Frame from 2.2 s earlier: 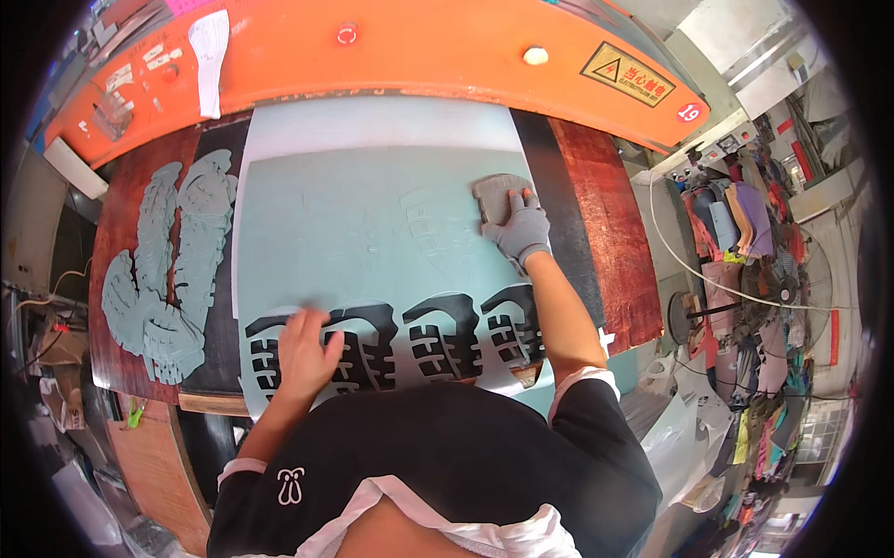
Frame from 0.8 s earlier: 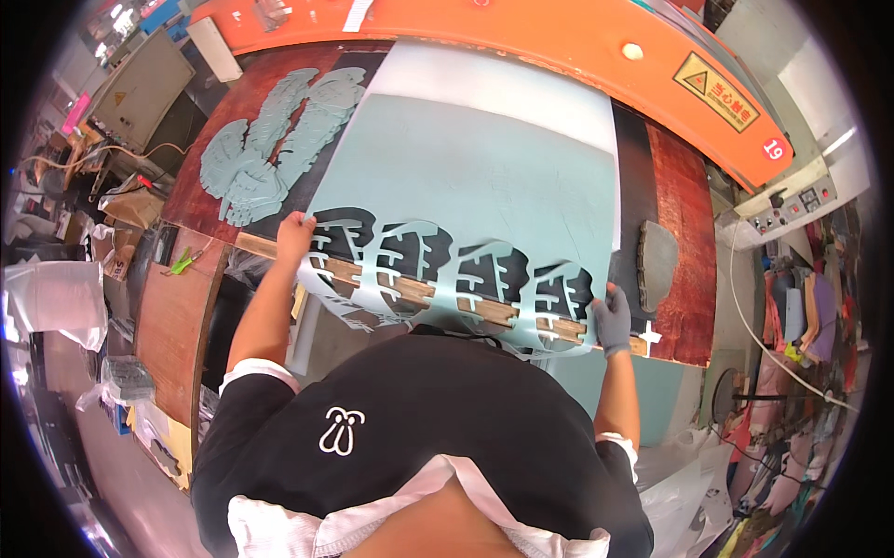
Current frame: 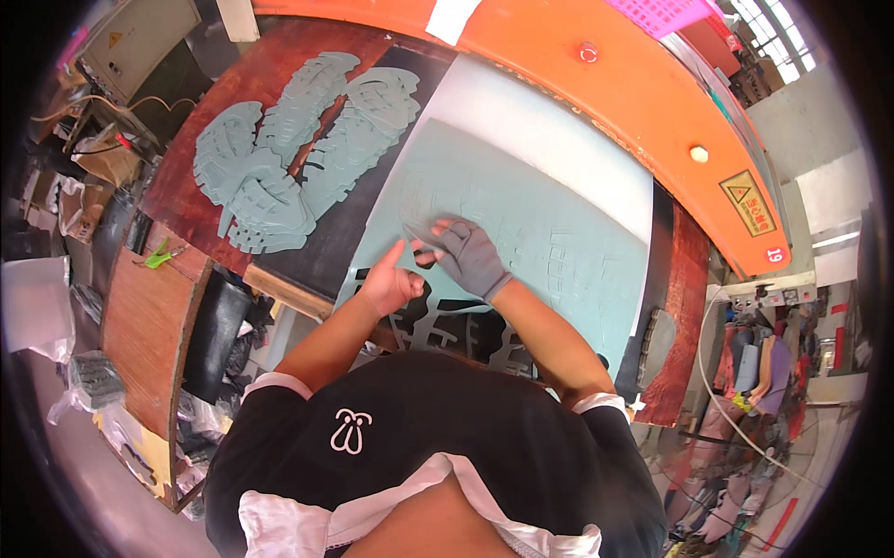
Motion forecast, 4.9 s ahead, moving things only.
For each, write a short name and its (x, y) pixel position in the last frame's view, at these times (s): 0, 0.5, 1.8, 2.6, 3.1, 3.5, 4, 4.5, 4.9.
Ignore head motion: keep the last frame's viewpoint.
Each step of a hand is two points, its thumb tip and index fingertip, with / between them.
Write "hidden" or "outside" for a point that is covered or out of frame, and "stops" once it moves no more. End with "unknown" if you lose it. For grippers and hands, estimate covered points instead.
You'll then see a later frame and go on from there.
teal sheet with cut-out holes: (510, 258) (501, 272) (515, 265) (504, 280) (495, 286) (495, 268) (474, 241) (476, 289) (475, 278)
bunch of teal cut sole pieces: (423, 223) (600, 86) (500, 237) (644, 159) (588, 267) (575, 265) (578, 242) (663, 170) (636, 301)
left hand: (400, 239)/(423, 242) (396, 252)/(422, 257) (479, 289)/(495, 287) (457, 289)/(479, 300) (460, 294)/(473, 308) (548, 323)/(560, 329) (528, 316)/(531, 333) (533, 340)/(539, 368) (540, 328)/(540, 357)
right hand: (435, 256)/(437, 231) (626, 79)/(605, 83) (506, 281)/(501, 257) (645, 184)/(645, 176) (582, 312)/(583, 303) (560, 303)/(560, 289) (562, 264)/(563, 266) (697, 154)/(690, 154) (627, 348)/(631, 335)

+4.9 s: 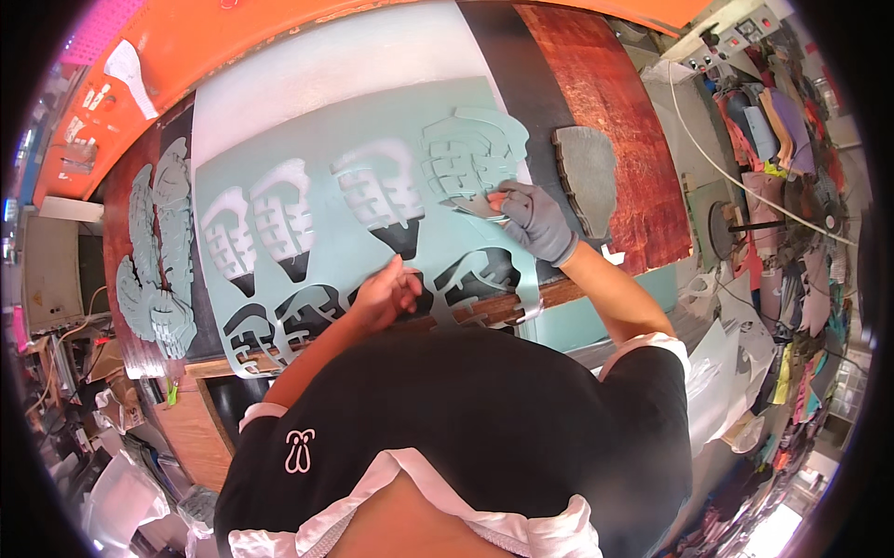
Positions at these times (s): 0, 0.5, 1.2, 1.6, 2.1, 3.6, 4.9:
teal sheet with cut-out holes: (356, 230) (355, 220) (361, 234) (351, 217) (351, 217) (351, 217) (374, 253)
bunch of teal cut sole pieces: (472, 160) (463, 148) (472, 156) (471, 116) (522, 7) (114, 223) (144, 184)
left hand: (394, 255)/(419, 279) (487, 244)/(496, 251) (494, 249)/(496, 236) (457, 223)/(465, 191) (447, 201)/(444, 169) (244, 316)/(228, 302) (216, 352)/(219, 334)
right hand: (500, 218)/(492, 202) (493, 209)/(489, 191) (505, 225)/(493, 198) (496, 82)/(490, 88) outside (92, 254)/(93, 243) (557, 260)/(555, 262)

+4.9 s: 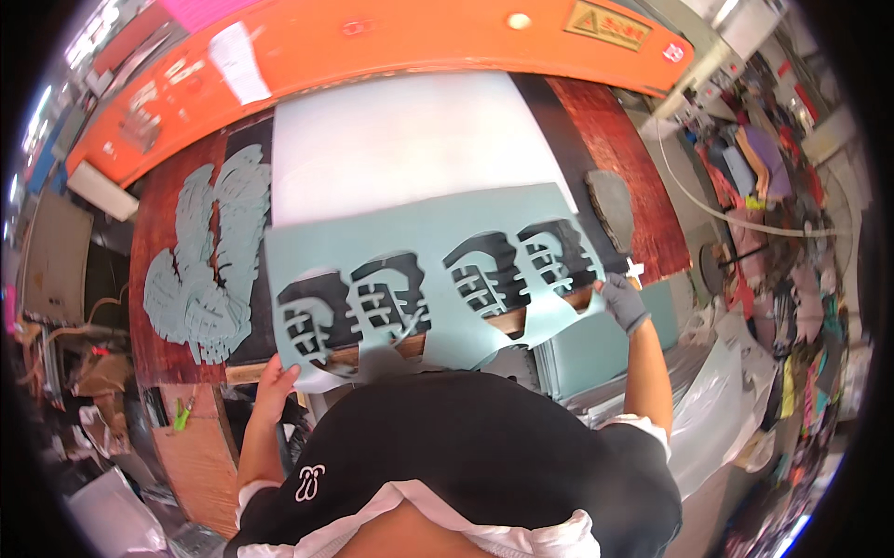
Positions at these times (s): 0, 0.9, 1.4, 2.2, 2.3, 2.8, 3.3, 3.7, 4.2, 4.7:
teal sheet with cut-out holes: (433, 286) (509, 332) (523, 467) outside outside (506, 520) stops
left hand: (290, 353)/(293, 338) (494, 291)/(492, 291) (586, 416)/(578, 417) outside outside outside (487, 442)/(496, 433) (530, 405)/(528, 399) (573, 374)/(564, 375) (531, 362)/(526, 365)
right hand: (596, 272)/(594, 275) (615, 439)/(599, 443) outside outside outside outside (383, 529)/(379, 528) (575, 519)/(567, 525) (698, 389)/(704, 388) (689, 412)/(700, 402)

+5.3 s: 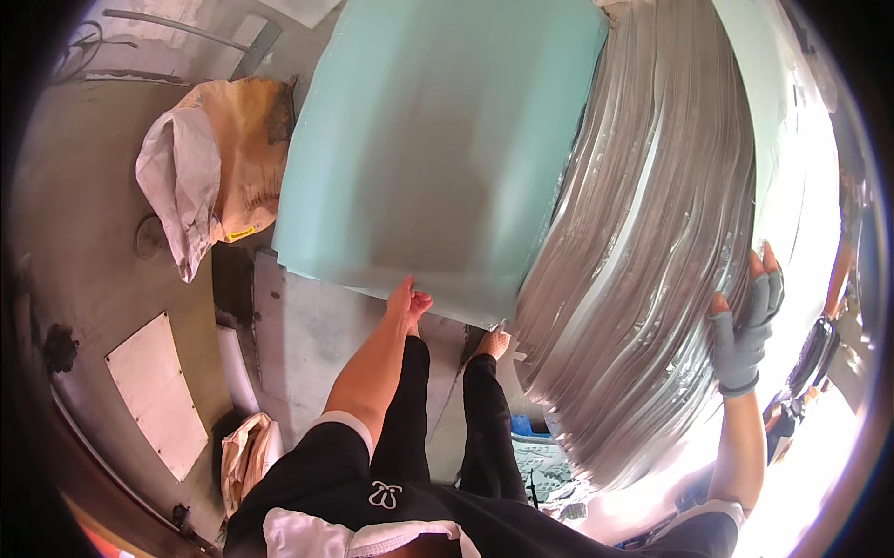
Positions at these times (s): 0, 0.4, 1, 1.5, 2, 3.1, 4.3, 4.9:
uncut teal sheet: (440, 146) (436, 142) (592, 118) hidden hidden outside hidden hidden
left hand: (410, 277)/(414, 286) (395, 239)/(399, 248) (486, 254)/(469, 288) (371, 315)/(353, 406) unknown
right hand: (727, 300)/(754, 257) (726, 292)/(748, 253) (701, 283)/(733, 242) (685, 281)/(720, 240) (680, 272)/(713, 233) (555, 515)/(553, 503) unknown

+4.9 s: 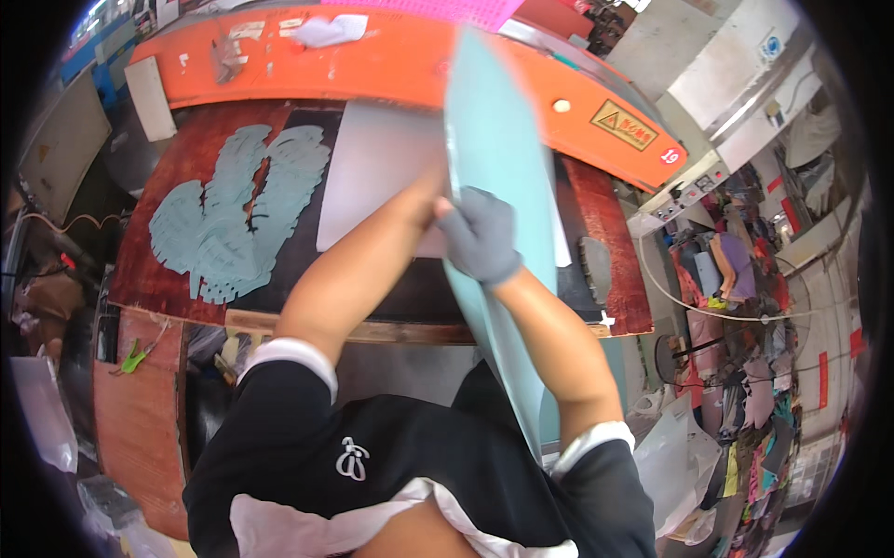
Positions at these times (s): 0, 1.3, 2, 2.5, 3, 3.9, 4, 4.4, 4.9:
uncut teal sheet: (503, 223) (423, 323) (345, 344) (340, 381) (381, 365) (459, 185) (447, 181) (421, 265) (432, 245)
left hand: (469, 86)/(491, 109) (371, 343)/(370, 340) (278, 382)/(273, 363) (212, 545)/(169, 464) (188, 412)/(216, 415) (165, 211)/(156, 171) (193, 202)/(187, 173) (294, 265)/(297, 258) (324, 185)/(322, 172)
right hand: (443, 209)/(447, 223) (531, 354)/(515, 358) (390, 367)/(387, 355) (434, 363)/(423, 350) (532, 392)/(512, 383) (671, 231)/(666, 222) (656, 230)/(652, 219) (552, 280)/(553, 276) (559, 204)/(560, 202)

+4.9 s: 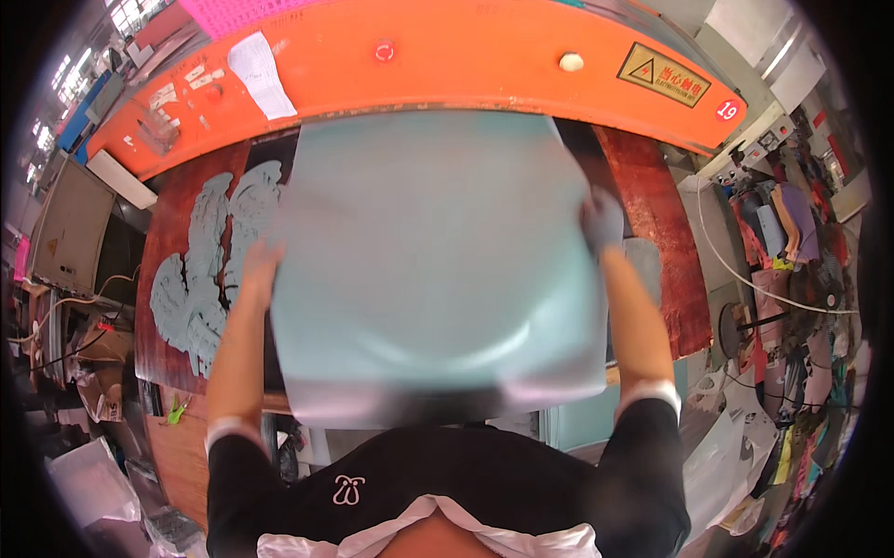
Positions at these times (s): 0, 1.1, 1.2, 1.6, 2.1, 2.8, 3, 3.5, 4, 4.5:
grey metal cutting die: (643, 268) (643, 268) (643, 268) (643, 268) (643, 268) (643, 268) (640, 267) (641, 266) (585, 224) (327, 226)
uncut teal sheet: (440, 265) (443, 233) (441, 214) (438, 222) (435, 224) (438, 211) (435, 200) stops
left hand: (283, 245)/(282, 226) (306, 216)/(297, 226) (309, 196)/(300, 206) (311, 200)/(300, 209) (301, 192)/(299, 205) (298, 257)/(283, 244) (299, 260)/(285, 248) (294, 272)/(290, 261) (307, 307)/(302, 296) (312, 311)/(308, 300)
right hand: (587, 200)/(589, 194) (597, 191)/(598, 194) (585, 176)/(587, 183) (593, 200)/(596, 207) (589, 188)/(592, 196) (599, 250)/(602, 244) (621, 286)/(644, 268) (625, 281)/(651, 260) (580, 237)/(587, 219) (323, 240)/(354, 213)

